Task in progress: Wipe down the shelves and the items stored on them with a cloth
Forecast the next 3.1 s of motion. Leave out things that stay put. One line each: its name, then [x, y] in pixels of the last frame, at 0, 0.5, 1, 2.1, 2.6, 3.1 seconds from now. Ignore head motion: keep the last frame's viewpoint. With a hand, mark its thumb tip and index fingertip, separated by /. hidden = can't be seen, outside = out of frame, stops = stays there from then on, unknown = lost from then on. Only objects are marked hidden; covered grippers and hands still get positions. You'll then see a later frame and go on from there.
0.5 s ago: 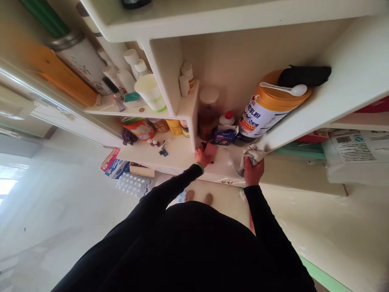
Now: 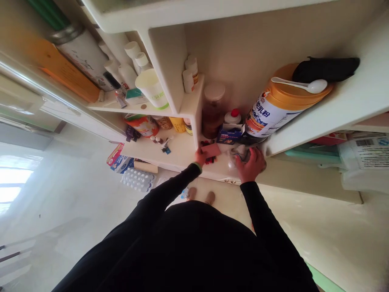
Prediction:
pink card with red hair bows: [210, 152] [210, 153] [201, 160] [203, 159] [205, 160] [207, 161]
dark narrow hair clip: hidden hidden [210, 151] [214, 150] [202, 154] [196, 155]
small white pom-pom: [232, 165] hidden hidden hidden hidden [237, 150]
left hand: [210, 151]/[206, 147] [208, 155]/[207, 153] [201, 157]/[199, 157] [200, 155]/[200, 156] [209, 155]/[205, 157] [208, 155]/[205, 156]
right hand: [236, 155]/[248, 149] [215, 154]/[216, 153] [211, 156]/[212, 153] [210, 152]/[214, 151] [204, 164]/[207, 160] [224, 161]/[228, 156]

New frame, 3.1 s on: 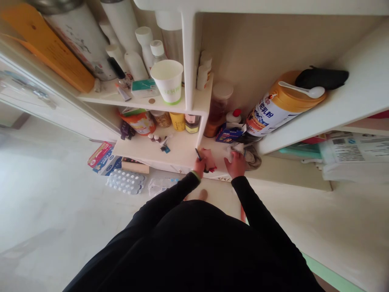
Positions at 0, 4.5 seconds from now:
pink card with red hair bows: [208, 160] outside
dark narrow hair clip: [198, 154] outside
small white pom-pom: [238, 148] outside
left hand: [211, 153]/[207, 155] outside
right hand: [225, 159]/[228, 154] outside

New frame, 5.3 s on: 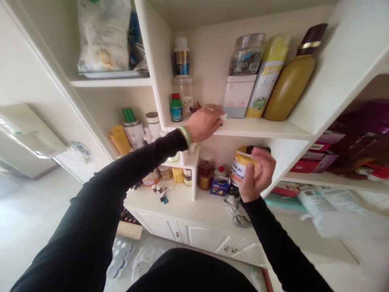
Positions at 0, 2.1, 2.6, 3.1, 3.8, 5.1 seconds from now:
grey cloth with blue trim: [237, 212] [240, 222] [231, 215] [277, 157] [251, 138] [204, 201]
left hand: [218, 119]/[224, 114] [243, 212]/[246, 185] [215, 193]/[215, 187] [226, 191]/[234, 160] [220, 121]/[230, 120] [220, 114]/[223, 115]

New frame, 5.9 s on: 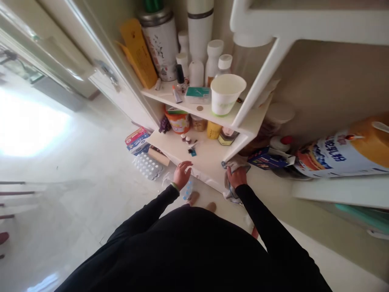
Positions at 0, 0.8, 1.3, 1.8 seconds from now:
grey cloth with blue trim: [234, 177] [212, 166] [209, 156] [198, 164]
small teal and black clips: [192, 151] [190, 148] [189, 146] [185, 144]
left hand: [189, 167]/[192, 165] [195, 149]/[196, 142] [193, 151]/[193, 144] [186, 150]/[189, 149]
right hand: [227, 167]/[230, 169] [203, 166]/[209, 162] [200, 155]/[205, 152] [192, 172]/[193, 160]

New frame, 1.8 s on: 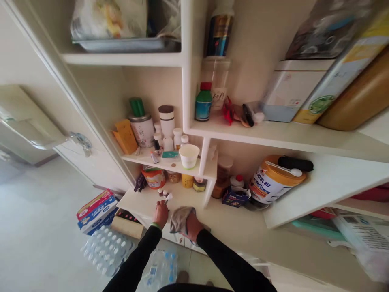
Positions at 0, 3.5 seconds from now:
grey cloth with blue trim: [181, 221] [236, 231]
left hand: [167, 207]/[170, 204] [232, 120]/[201, 131]
right hand: [176, 233]/[175, 217] [227, 236]/[224, 225]

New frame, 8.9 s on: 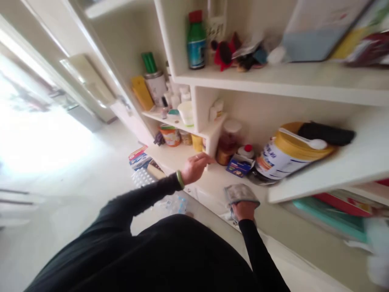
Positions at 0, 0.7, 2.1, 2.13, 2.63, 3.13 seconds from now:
grey cloth with blue trim: [241, 197] [202, 180] [182, 155] [181, 155] [170, 161] [152, 149]
left hand: [205, 163]/[212, 161] [172, 165]/[166, 158] [165, 163]/[158, 158] [165, 163]/[158, 158] [160, 163]/[158, 158] [150, 157]/[149, 150]
right hand: [231, 199]/[232, 189] [190, 185]/[197, 179] [176, 156]/[179, 153] [175, 156]/[178, 154] [164, 170]/[165, 164] [144, 154]/[146, 150]

